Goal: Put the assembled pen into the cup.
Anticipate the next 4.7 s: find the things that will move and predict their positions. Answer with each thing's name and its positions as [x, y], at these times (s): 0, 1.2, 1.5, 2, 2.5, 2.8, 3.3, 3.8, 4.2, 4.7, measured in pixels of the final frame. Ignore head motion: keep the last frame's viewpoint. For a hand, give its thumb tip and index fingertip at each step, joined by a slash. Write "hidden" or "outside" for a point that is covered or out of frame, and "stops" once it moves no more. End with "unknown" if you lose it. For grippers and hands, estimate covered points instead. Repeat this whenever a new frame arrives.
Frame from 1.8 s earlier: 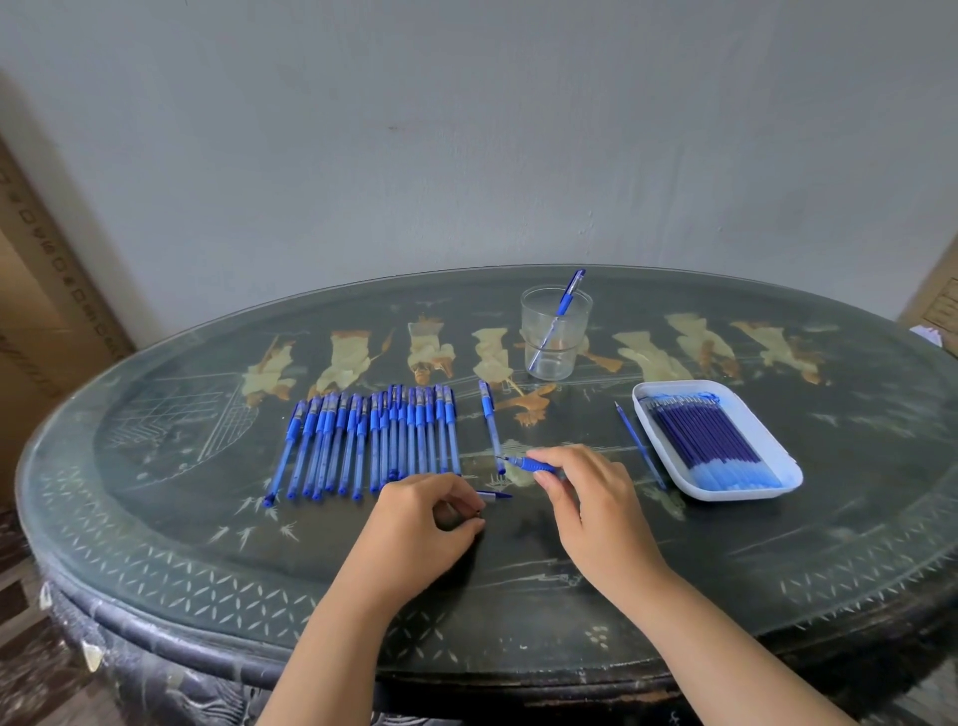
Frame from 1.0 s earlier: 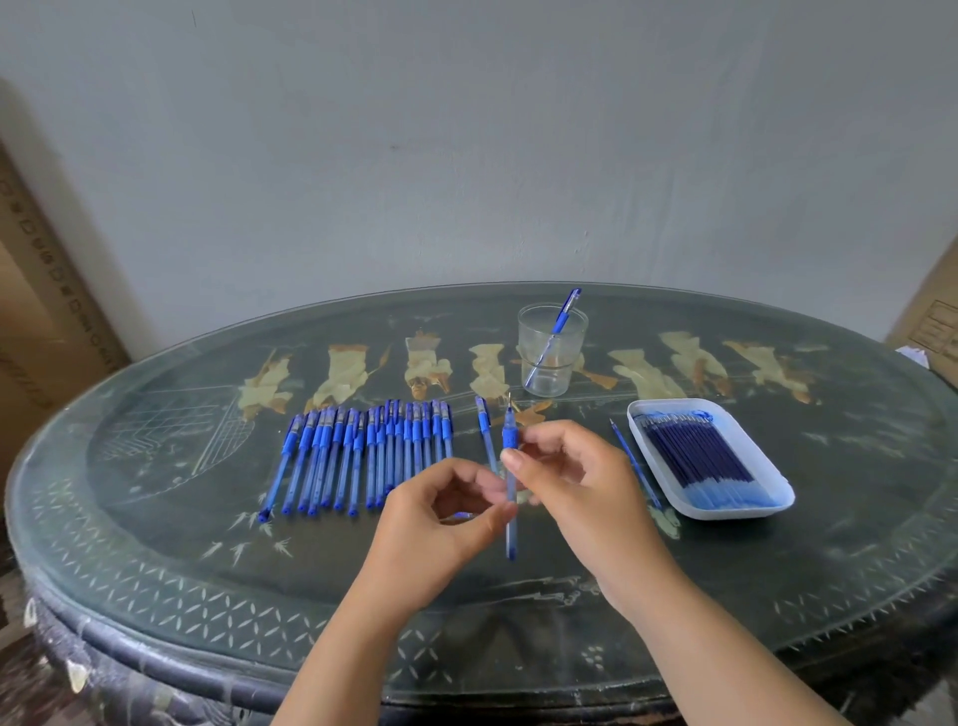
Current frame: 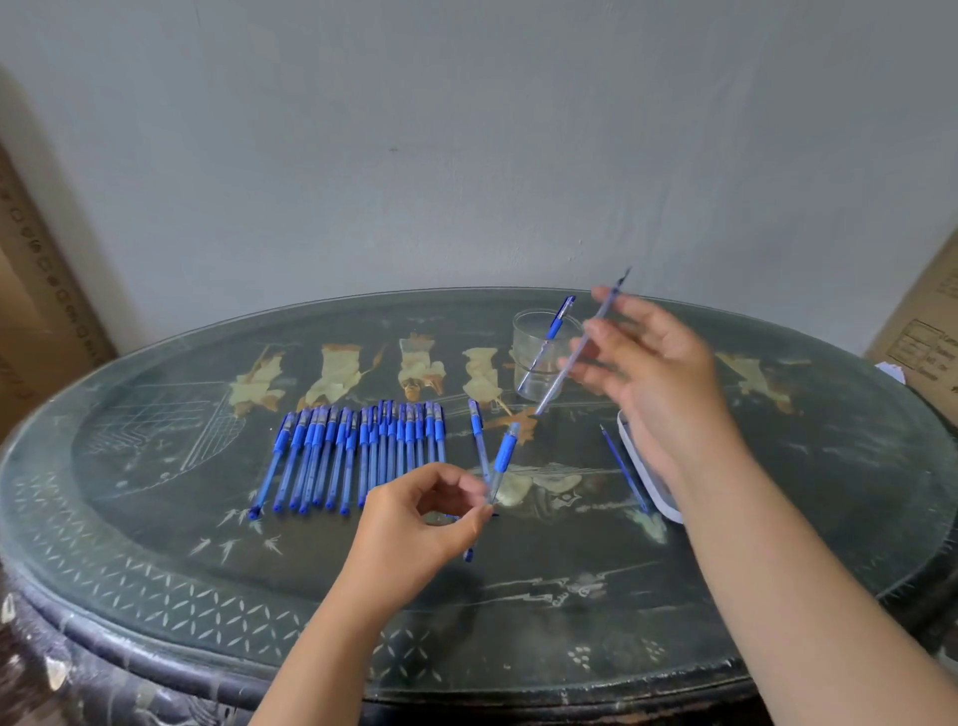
blue pen with clear barrel: [494, 485] [480, 479] [480, 480] [479, 479] [470, 470] [481, 476] [483, 476] [489, 481] [493, 483] [486, 488]
used pen refill: [582, 343] [614, 467] [620, 473] [635, 493] [625, 468] stops
full blue ink refill: hidden hidden hidden hidden hidden hidden [645, 447] [615, 402] [553, 342] [525, 350]
left hand: [488, 518]/[484, 504] [475, 511]/[469, 495] [474, 512]/[468, 495] [471, 511]/[467, 495] [467, 500]/[465, 485] [480, 509]/[477, 490] [482, 508]/[479, 491] [486, 512]/[483, 496] [489, 514]/[484, 500] [479, 514]/[477, 500]
right hand: [588, 336]/[590, 303] [607, 449]/[611, 450] [630, 457]/[619, 448] [633, 454]/[611, 448] [676, 445]/[659, 446] [674, 474]/[661, 482] [677, 465]/[672, 469] [613, 416]/[610, 414] [546, 361]/[543, 358] [522, 362]/[518, 360]

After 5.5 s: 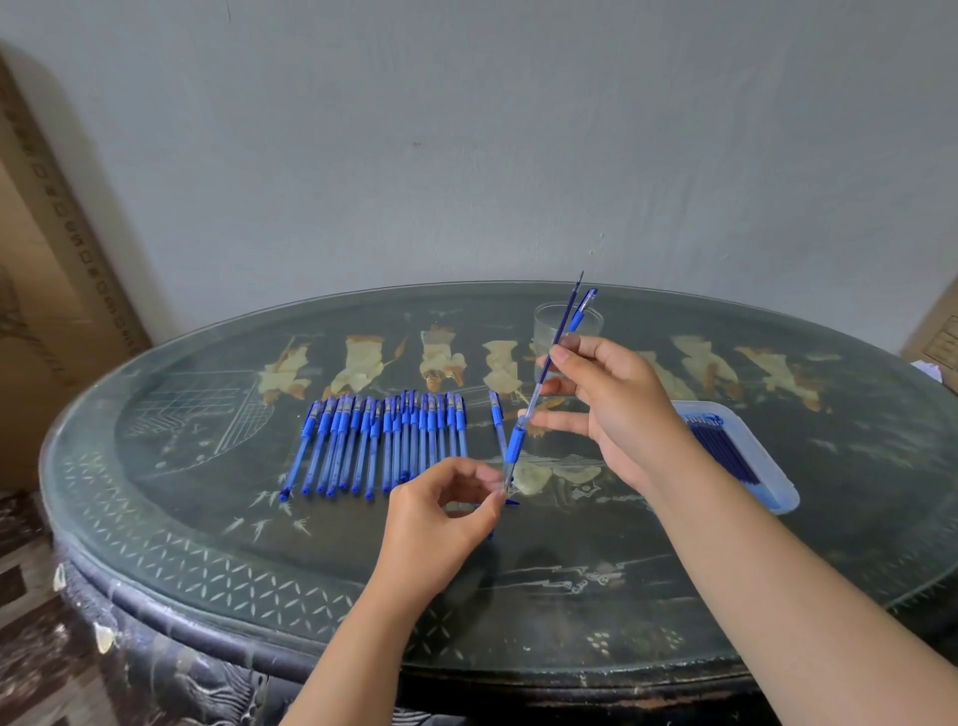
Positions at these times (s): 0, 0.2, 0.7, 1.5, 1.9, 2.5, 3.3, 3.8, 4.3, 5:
blue pen with clear barrel: [507, 477] [507, 477] [477, 470] [455, 481] [459, 483] [461, 480] [461, 478] [459, 476] [449, 477] [464, 483]
clear and blue pen cap: [509, 503] [509, 503] [509, 503] [509, 503] [509, 503] [509, 503] [509, 503] [509, 503] [489, 499] [496, 394]
full blue ink refill: [552, 350] [553, 352] [490, 393] [467, 417] hidden hidden hidden hidden hidden hidden
small metal pen tip cone: hidden hidden [486, 525] [482, 408] [474, 407] [470, 422] [473, 418] [469, 416] [461, 415] [475, 420]
left hand: [500, 502]/[498, 486] [500, 504]/[497, 488] [474, 495]/[471, 484] [449, 509]/[449, 490] [456, 510]/[455, 489] [458, 509]/[458, 487] [460, 508]/[460, 484] [455, 506]/[456, 482] [446, 508]/[446, 487] [460, 513]/[460, 491]
right hand: [549, 360]/[543, 357] [549, 362]/[542, 359] [498, 416]/[498, 416] [492, 407]/[483, 393] [475, 412]/[464, 401] [462, 432]/[459, 427] [451, 430]/[474, 413] [462, 428]/[468, 434] [480, 507]/[472, 487] [480, 404]/[487, 388]

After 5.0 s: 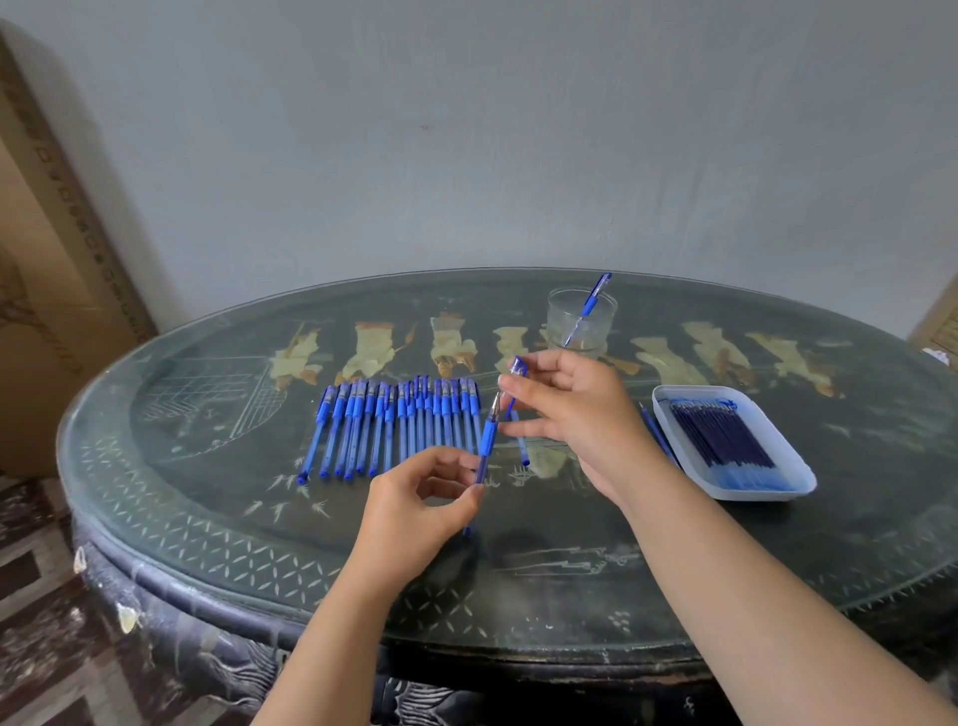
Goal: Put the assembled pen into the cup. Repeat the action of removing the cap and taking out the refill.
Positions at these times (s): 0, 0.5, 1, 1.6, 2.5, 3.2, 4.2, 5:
blue pen with clear barrel: [482, 466] [483, 460] [482, 459] [484, 435] [608, 303] [587, 324] stops
blue pen with clear barrel: [519, 428] [519, 428] [519, 428] [519, 428] [519, 428] [519, 428] [545, 445] [553, 459]
clear and blue pen cap: [515, 377] [493, 394] [490, 395] [499, 381] [633, 261] [608, 288] stops
clear and blue pen cap: [508, 386] [508, 386] [508, 386] [508, 386] [508, 386] [508, 386] [480, 459] [500, 479]
left hand: [480, 495]/[480, 473] [482, 495]/[479, 470] [482, 494]/[479, 468] [482, 467]/[482, 448] [460, 433]/[458, 415] [461, 436]/[458, 413] [492, 464]/[493, 434] [503, 475]/[508, 480]
right hand: [502, 386]/[507, 370] [481, 408]/[484, 393] [481, 408]/[486, 399] [492, 423]/[494, 393] [629, 292]/[639, 240] [627, 307]/[643, 287] [556, 468]/[546, 464] [538, 472]/[523, 473]

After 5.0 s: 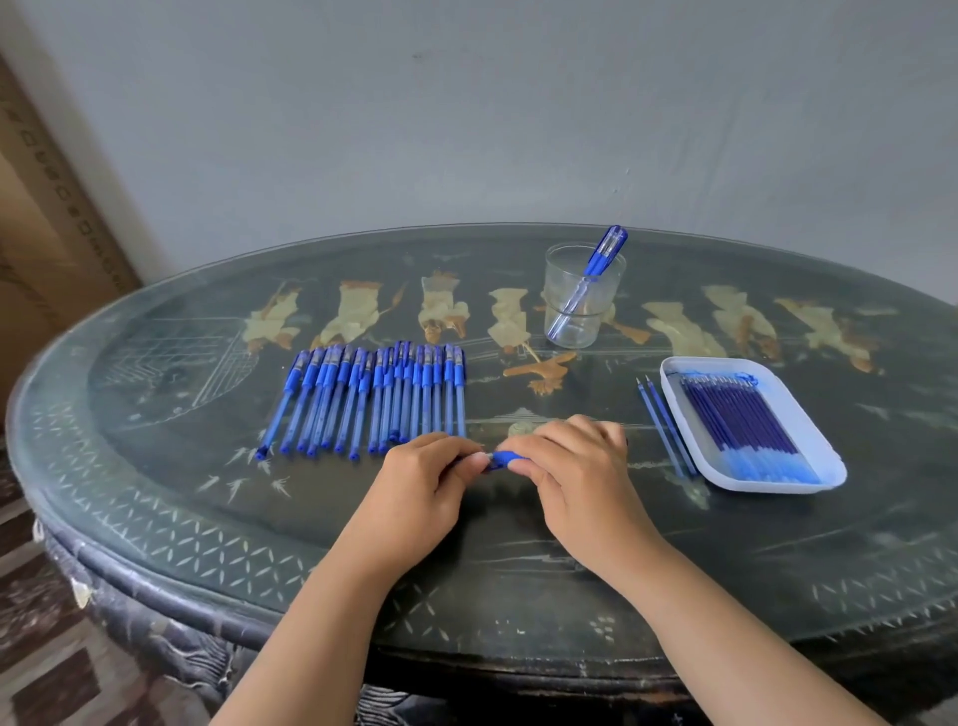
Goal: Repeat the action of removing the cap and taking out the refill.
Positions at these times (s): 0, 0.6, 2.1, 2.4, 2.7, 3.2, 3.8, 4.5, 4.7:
blue pen with clear barrel: [512, 460] [504, 462] [553, 431] [552, 420] [542, 433] [528, 443] stops
clear and blue pen cap: [479, 461] [471, 462] [451, 454] [481, 464] [483, 468] [491, 479] stops
small metal pen tip cone: hidden hidden [516, 427] [507, 412] [500, 428] [491, 439] [485, 434] stops
left hand: [481, 458]/[488, 463] [472, 442]/[466, 492] [439, 426]/[451, 465] [489, 472]/[490, 461] [497, 483]/[493, 463] [488, 439]/[490, 441] [500, 452]/[493, 423] [487, 445]/[486, 422] [494, 443]/[488, 420]
right hand: [520, 455]/[504, 455] [548, 461]/[505, 452] [586, 440]/[543, 427] [573, 431]/[548, 412] [556, 438]/[536, 426] [542, 441]/[520, 438] [540, 441]/[520, 424] stops

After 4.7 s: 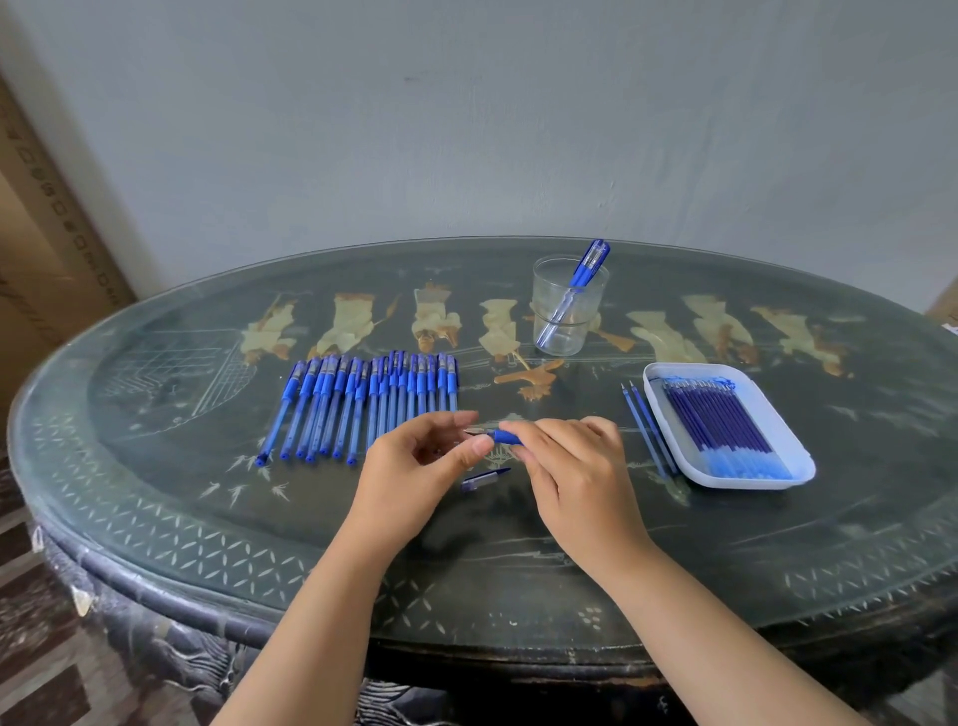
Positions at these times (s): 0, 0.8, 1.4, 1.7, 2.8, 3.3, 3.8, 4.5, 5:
blue pen with clear barrel: [516, 439] [517, 438] [522, 435] [523, 435] [501, 448] [496, 461] [473, 439] stops
used pen refill: hidden [475, 430] [480, 425] [481, 424] [526, 370] [546, 359] [642, 308] [634, 422] [640, 443]
small metal pen tip cone: [473, 433] [459, 419] [449, 469] [450, 469] hidden hidden hidden hidden hidden
left hand: [486, 444]/[480, 423] [456, 425]/[462, 416] [451, 477]/[453, 468] [453, 478]/[456, 465] [499, 473]/[494, 453] [495, 482]/[489, 464] [472, 460]/[468, 440] stops
right hand: [524, 443]/[509, 426] [525, 440]/[510, 424] [531, 437]/[514, 421] [530, 439]/[515, 419] [531, 382]/[523, 377] [564, 330]/[561, 325] [647, 288]/[651, 269] [623, 396]/[623, 398] [640, 403]/[624, 394]

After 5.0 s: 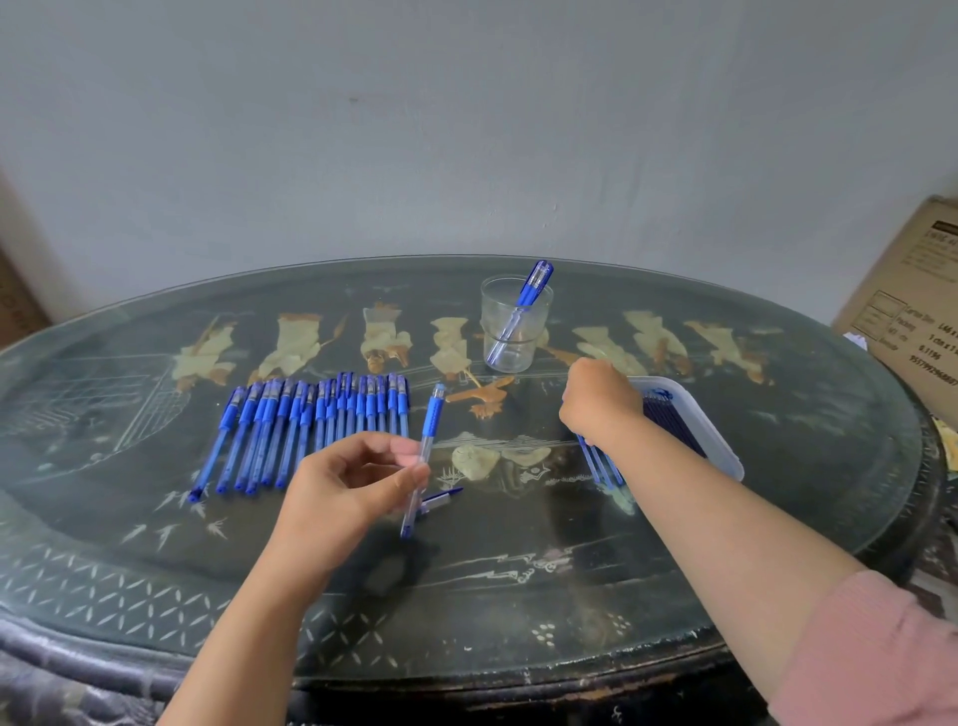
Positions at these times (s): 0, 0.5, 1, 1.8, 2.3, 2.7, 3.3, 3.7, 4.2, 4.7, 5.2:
blue pen with clear barrel: [424, 458] [422, 458] [417, 452] [426, 459] [434, 457] [424, 460] [423, 464] [418, 455] [381, 450] [363, 452] [370, 456]
used pen refill: [588, 455] [603, 470] [589, 444] stops
full blue ink refill: hidden hidden hidden [618, 413] [516, 334] [488, 321] [482, 318] [439, 369] [394, 369] [375, 374] [385, 378]
small metal pen tip cone: hidden hidden hidden hidden hidden hidden hidden hidden [395, 500] [391, 491] [416, 414]
left hand: [423, 481]/[419, 457] [421, 479]/[415, 458] [416, 472]/[413, 452] [422, 480]/[420, 460] [433, 481]/[429, 462] [423, 483]/[418, 465] [423, 486]/[419, 468] [413, 477]/[412, 459] [381, 469]/[379, 447] [361, 474]/[360, 452] [369, 476]/[369, 456]
right hand: [587, 417]/[572, 408] [594, 414]/[574, 412] [648, 422]/[625, 420] [638, 431]/[629, 437] [517, 342]/[507, 328] [485, 331]/[475, 315] [476, 336]/[466, 323] [435, 396]/[422, 397] [438, 455]/[418, 447] [387, 486]/[392, 478] [421, 415]/[413, 416]

